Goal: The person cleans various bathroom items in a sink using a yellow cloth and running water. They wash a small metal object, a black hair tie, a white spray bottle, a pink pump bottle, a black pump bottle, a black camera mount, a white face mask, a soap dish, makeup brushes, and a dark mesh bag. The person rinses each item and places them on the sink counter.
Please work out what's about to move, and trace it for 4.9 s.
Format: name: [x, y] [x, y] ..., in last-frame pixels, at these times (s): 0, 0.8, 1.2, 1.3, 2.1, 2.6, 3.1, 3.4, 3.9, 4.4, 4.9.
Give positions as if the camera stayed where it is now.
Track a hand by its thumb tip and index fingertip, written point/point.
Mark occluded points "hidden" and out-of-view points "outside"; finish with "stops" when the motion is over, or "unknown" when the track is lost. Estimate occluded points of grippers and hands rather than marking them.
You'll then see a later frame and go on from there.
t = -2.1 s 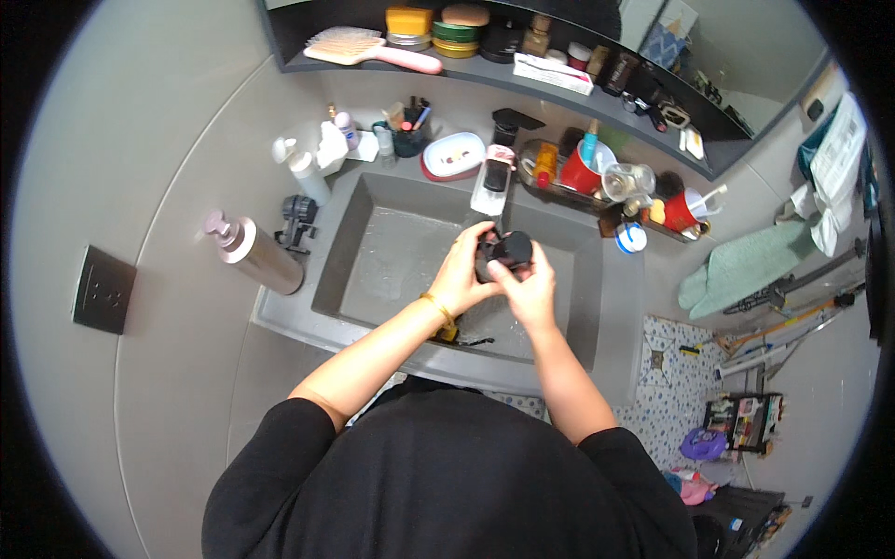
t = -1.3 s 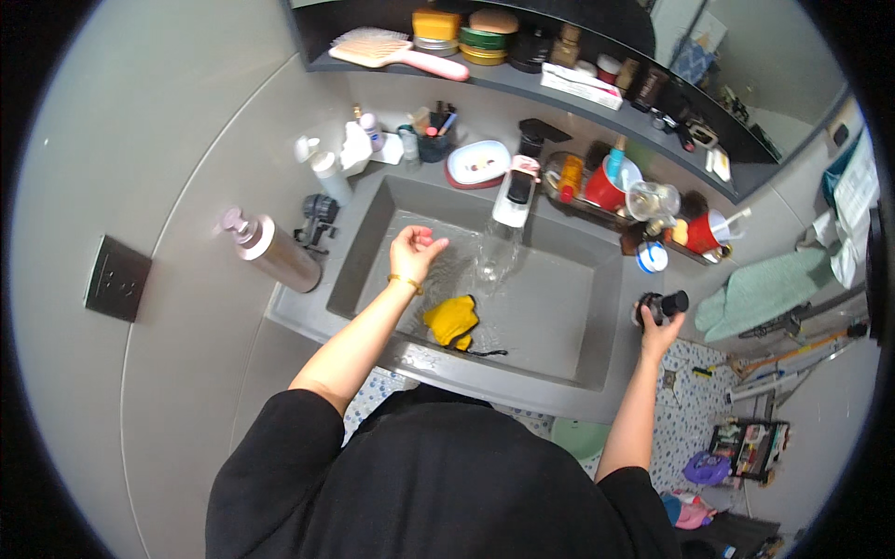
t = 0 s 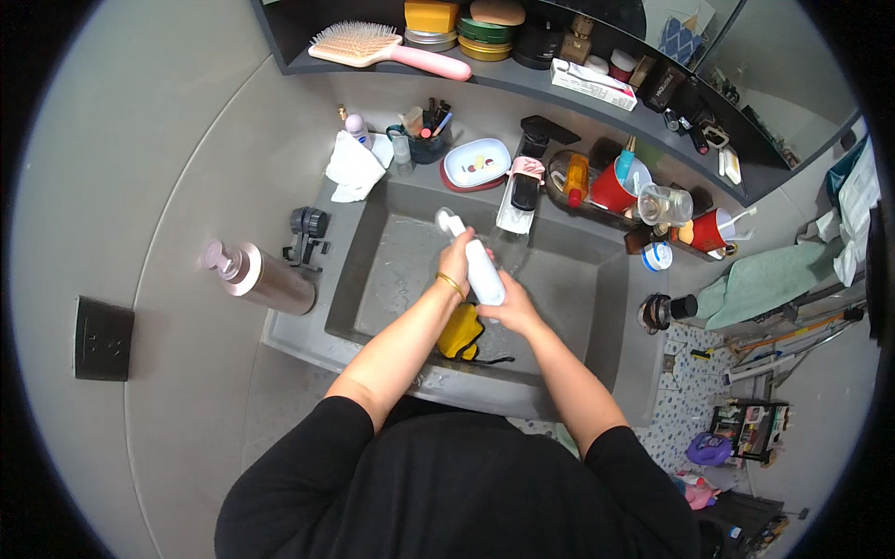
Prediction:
white pump bottle: [475, 263] [500, 273] [485, 267] [488, 270] [514, 275] [548, 295] [655, 347] [662, 353] stops
pink pump bottle: [264, 279] [264, 279] [264, 279] [264, 279] [264, 279] [264, 279] [264, 279] [264, 279] [264, 279] [262, 280] [397, 263]
left hand: [474, 234]/[481, 242] [504, 248]/[504, 253] [487, 263]/[489, 263] [496, 269]/[490, 264] [473, 265]/[462, 274] [490, 287]/[482, 280] [452, 329]/[442, 308] [442, 327]/[426, 308] [414, 300]/[400, 280] [288, 278]/[224, 272] [412, 287]/[372, 241]
right hand: [477, 308]/[486, 282] [497, 289]/[495, 292] [493, 252]/[490, 261] [491, 249]/[485, 253] [511, 267]/[522, 259] [533, 299]/[546, 287] [649, 340]/[668, 330] [661, 340]/[686, 332] [672, 357]/[705, 368] [523, 321]/[543, 303] [466, 308]/[481, 260]

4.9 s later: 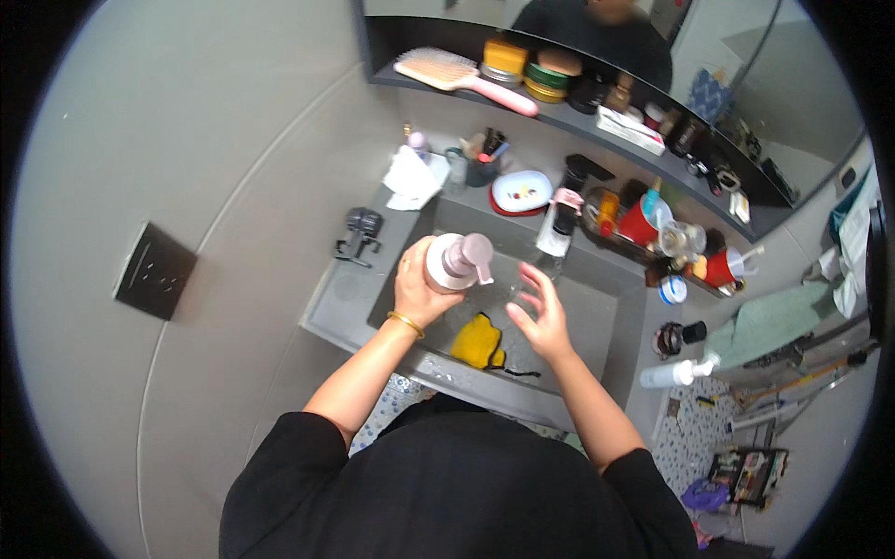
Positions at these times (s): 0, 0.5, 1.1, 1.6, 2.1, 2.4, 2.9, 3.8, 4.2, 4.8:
pink pump bottle: [452, 264] [532, 289] [524, 289] [504, 297] [497, 289] [491, 296] [489, 298] [488, 301] [489, 307] [483, 302]
yellow cloth: [478, 344] [478, 344] [478, 344] [478, 344] [503, 326] [515, 273] [512, 267] [520, 291] [517, 312] [513, 300]
left hand: [461, 288]/[434, 240] [530, 302]/[540, 265] [536, 277]/[529, 274] [489, 318]/[486, 279] [477, 320]/[481, 274] [474, 324]/[483, 278] [473, 325]/[475, 281] [477, 318]/[461, 291] [481, 328]/[467, 297] [456, 333]/[461, 290]
right hand: [509, 310]/[526, 270] [540, 287]/[555, 275] [542, 268]/[547, 267] [540, 282]/[531, 288] [509, 331]/[517, 310] [511, 275]/[521, 262] [504, 268]/[511, 267] [517, 285]/[524, 279] [515, 311]/[524, 297] [516, 288]/[523, 280]

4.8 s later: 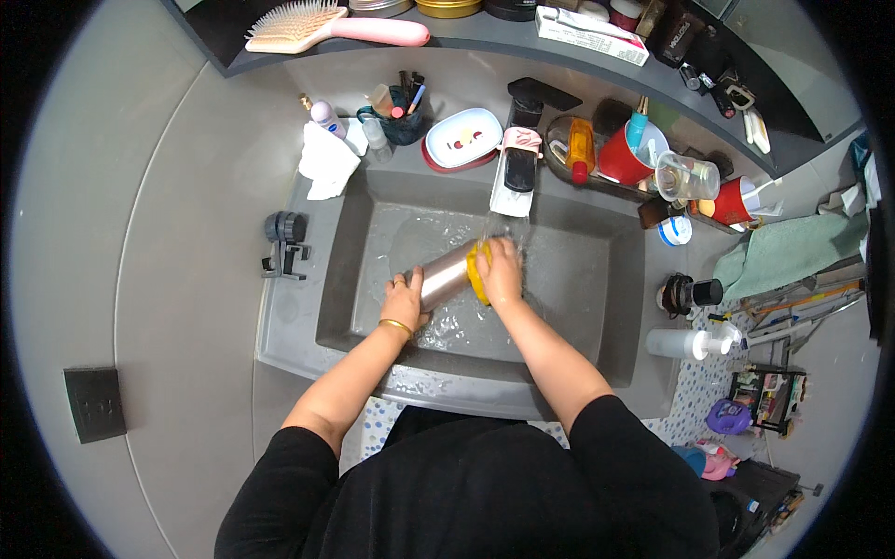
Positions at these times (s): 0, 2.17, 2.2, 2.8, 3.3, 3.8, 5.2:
pink pump bottle: [449, 275] [446, 273] [441, 275] [453, 268] [462, 286] [507, 270] [500, 246]
yellow cloth: [480, 271] [470, 267] [463, 270] [484, 279] [517, 318] [526, 323] [526, 323]
left hand: [425, 318]/[418, 269] [440, 289]/[429, 257] [437, 289]/[427, 257] [435, 303]/[429, 257] [431, 323]/[434, 275] [514, 303]/[514, 246] [467, 225]/[490, 225]
right hand: [481, 255]/[489, 242] [468, 267]/[473, 248] [460, 272]/[464, 251] [485, 265]/[489, 248] [511, 276]/[526, 264] [502, 252]/[514, 249] [521, 230]/[505, 228]

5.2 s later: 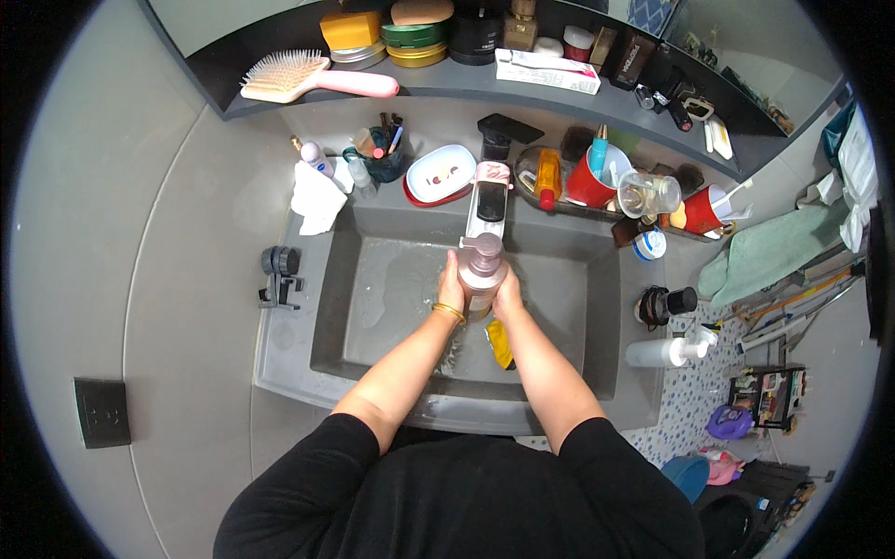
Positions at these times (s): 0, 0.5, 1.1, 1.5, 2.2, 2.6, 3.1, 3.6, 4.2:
pink pump bottle: [481, 273] [497, 316] [518, 302] [516, 281] [547, 314] [624, 368] [676, 397] [673, 402] [584, 276]
left hand: [448, 254]/[471, 254] [461, 289]/[468, 297] [442, 290]/[466, 290] [447, 276]/[462, 273] [503, 299]/[512, 297] [578, 358]/[583, 342] [642, 394]/[641, 372] [613, 402]/[619, 376] [571, 298]/[564, 251]
right hand: [501, 256]/[486, 256] [505, 297]/[483, 295] [584, 326]/[559, 274] [541, 279]/[557, 259] [518, 326]/[567, 292] [598, 389]/[642, 349] [657, 412]/[697, 386] [651, 420]/[692, 396] [566, 294]/[601, 267]

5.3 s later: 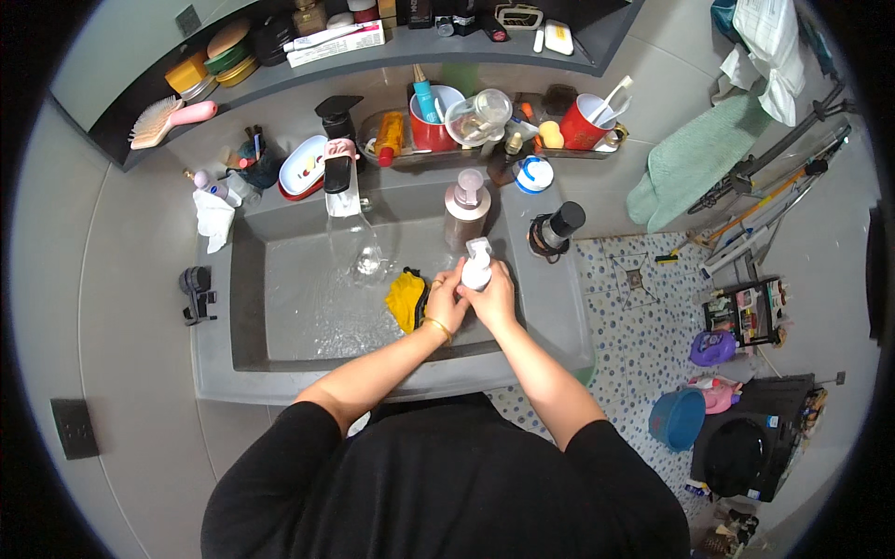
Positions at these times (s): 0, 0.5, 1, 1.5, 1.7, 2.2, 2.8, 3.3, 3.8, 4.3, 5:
black-capped bottle wrapped with hair ties: [555, 231] [555, 231] [547, 274] [420, 295] [396, 292] [356, 290] [345, 292] [360, 282] [397, 271] [415, 269] [390, 279]
yellow cloth: [407, 299] [417, 303] [327, 309] [314, 310] stops
left hand: [466, 296]/[464, 258] [433, 307]/[431, 273] [332, 306]/[335, 288] [382, 284]/[399, 286] [365, 277]/[380, 282] [342, 288]/[357, 301] [346, 289]/[343, 298] [313, 280]/[342, 284] [363, 256]/[374, 258] [389, 245]/[397, 244] [377, 266]/[386, 260]
right hand: [464, 289]/[483, 263] [524, 264]/[554, 252] [537, 280]/[557, 264] [419, 306]/[433, 283] [397, 294]/[406, 278] [372, 248]/[370, 249] [348, 244]/[358, 254] [376, 254]/[377, 251] [413, 259]/[422, 260] [425, 273]/[441, 274] [392, 294]/[402, 274]

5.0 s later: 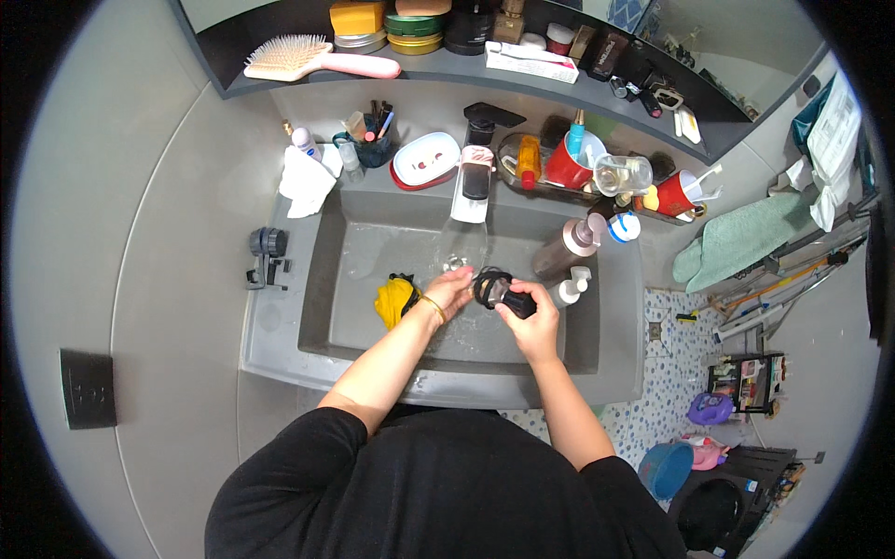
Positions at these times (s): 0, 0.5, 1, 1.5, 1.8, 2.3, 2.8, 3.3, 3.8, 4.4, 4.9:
black-capped bottle wrapped with hair ties: [502, 292] [526, 303] [568, 336] [559, 330] stops
black camera mount: [267, 257] [267, 257] [267, 257] [267, 257] [267, 257] [273, 246] [269, 256] [279, 265] [395, 231] [572, 275] [626, 290]
left hand: [472, 274]/[479, 270] [491, 284]/[495, 282] [490, 289]/[500, 292] [465, 297]/[475, 298] [420, 290]/[428, 290] [294, 259]/[285, 239] [295, 281]/[279, 259] [285, 282]/[263, 267] [399, 256]/[389, 228] [555, 296]/[550, 268] [605, 311]/[604, 282]
right hand: [501, 306]/[517, 290] [533, 319]/[549, 301] [567, 340]/[582, 318] [559, 336]/[570, 314] [558, 336]/[579, 309] [421, 302]/[427, 286] [313, 255]/[319, 241] [297, 273]/[298, 257] [405, 263]/[410, 238] [564, 292]/[562, 275] [616, 301]/[614, 286]

